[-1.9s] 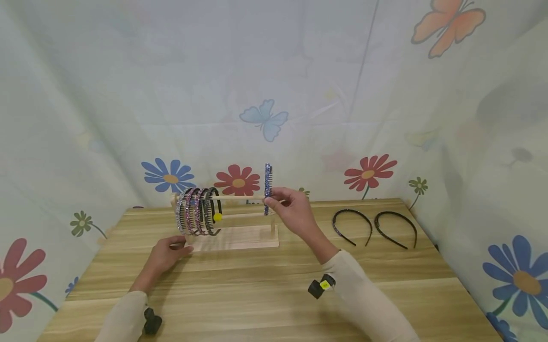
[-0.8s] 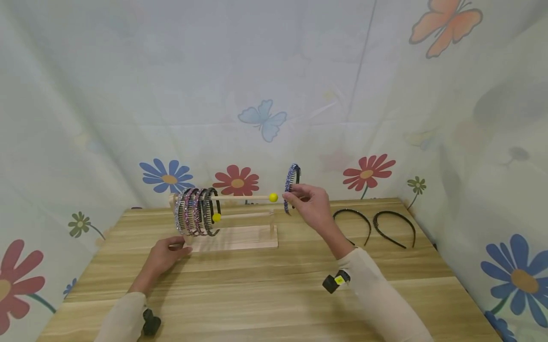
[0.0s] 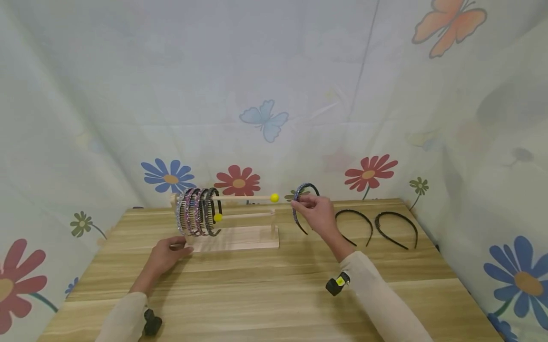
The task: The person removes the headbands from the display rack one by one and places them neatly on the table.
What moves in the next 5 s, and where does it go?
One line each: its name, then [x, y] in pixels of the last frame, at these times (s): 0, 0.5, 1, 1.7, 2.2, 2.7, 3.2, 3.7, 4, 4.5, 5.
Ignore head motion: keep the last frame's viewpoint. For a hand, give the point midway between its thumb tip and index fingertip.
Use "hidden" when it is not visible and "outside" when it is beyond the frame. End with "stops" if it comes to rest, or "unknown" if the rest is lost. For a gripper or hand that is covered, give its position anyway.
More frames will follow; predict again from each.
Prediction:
blue beaded headband: [306, 204] [307, 214] [308, 219] [310, 222] [310, 225] stops
right hand: [288, 200] [287, 207] [287, 211] [286, 213] [286, 213] [285, 217] [287, 213] [285, 214] [273, 215] [246, 215] [223, 217]

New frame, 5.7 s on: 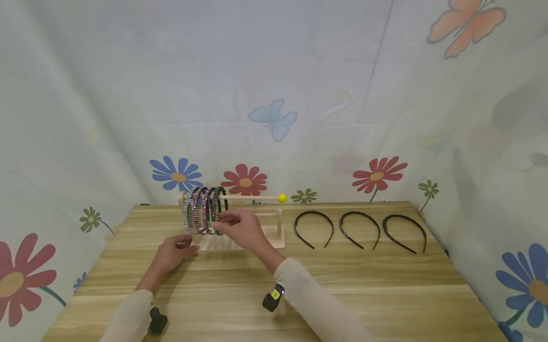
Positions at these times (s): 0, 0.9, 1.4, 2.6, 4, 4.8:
dark olive beaded headband: [218, 208] [217, 208] [227, 205] [247, 194] [291, 185] [325, 187]
right hand: [211, 219] [212, 222] [223, 214] [244, 205] [288, 194] [319, 194]

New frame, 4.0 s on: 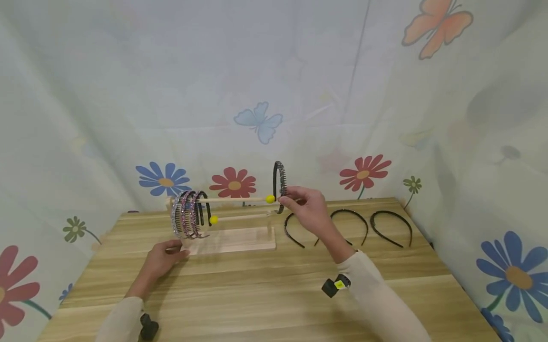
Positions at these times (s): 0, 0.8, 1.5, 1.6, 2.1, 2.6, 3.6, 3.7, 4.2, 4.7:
dark olive beaded headband: [280, 185] [313, 187] [343, 198] [346, 200] [368, 214] [389, 231] [410, 256] [411, 258] [417, 265] [419, 269]
right hand: [276, 195] [307, 194] [332, 199] [335, 200] [350, 210] [365, 223] [381, 242] [382, 244] [389, 248] [392, 248]

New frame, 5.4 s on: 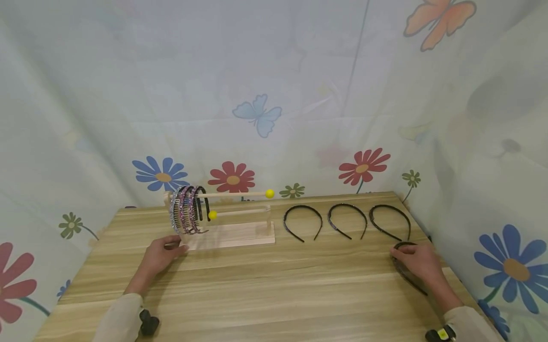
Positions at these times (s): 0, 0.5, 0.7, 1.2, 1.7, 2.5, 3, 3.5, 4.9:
right hand: [385, 248] [386, 240] [378, 229] [350, 213] [315, 208] [257, 209] [224, 216] [203, 216] [189, 222]

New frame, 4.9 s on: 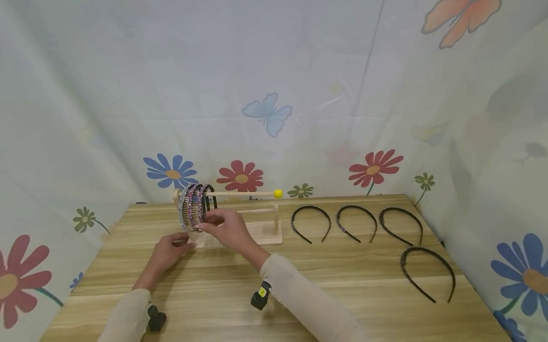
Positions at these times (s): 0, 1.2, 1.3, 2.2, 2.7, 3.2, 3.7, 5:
pink beaded headband: [206, 206] [228, 201] [230, 199] [242, 191] [253, 187] [269, 181] [286, 179] [334, 197]
right hand: [197, 221] [223, 213] [225, 213] [238, 205] [249, 202] [264, 196] [279, 193] [318, 204]

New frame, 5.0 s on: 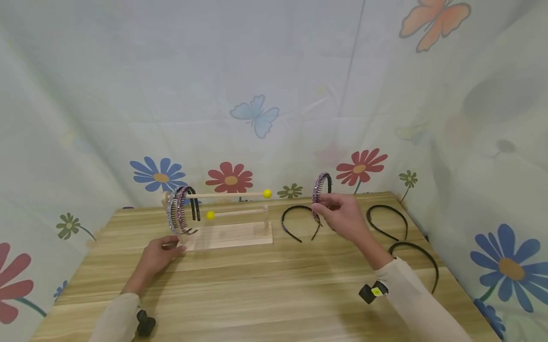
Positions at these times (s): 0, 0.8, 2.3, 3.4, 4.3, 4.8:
pink beaded headband: [322, 196] [343, 224] [365, 263] stops
right hand: [307, 202] [322, 221] [340, 252] [335, 253] [334, 246] [317, 227]

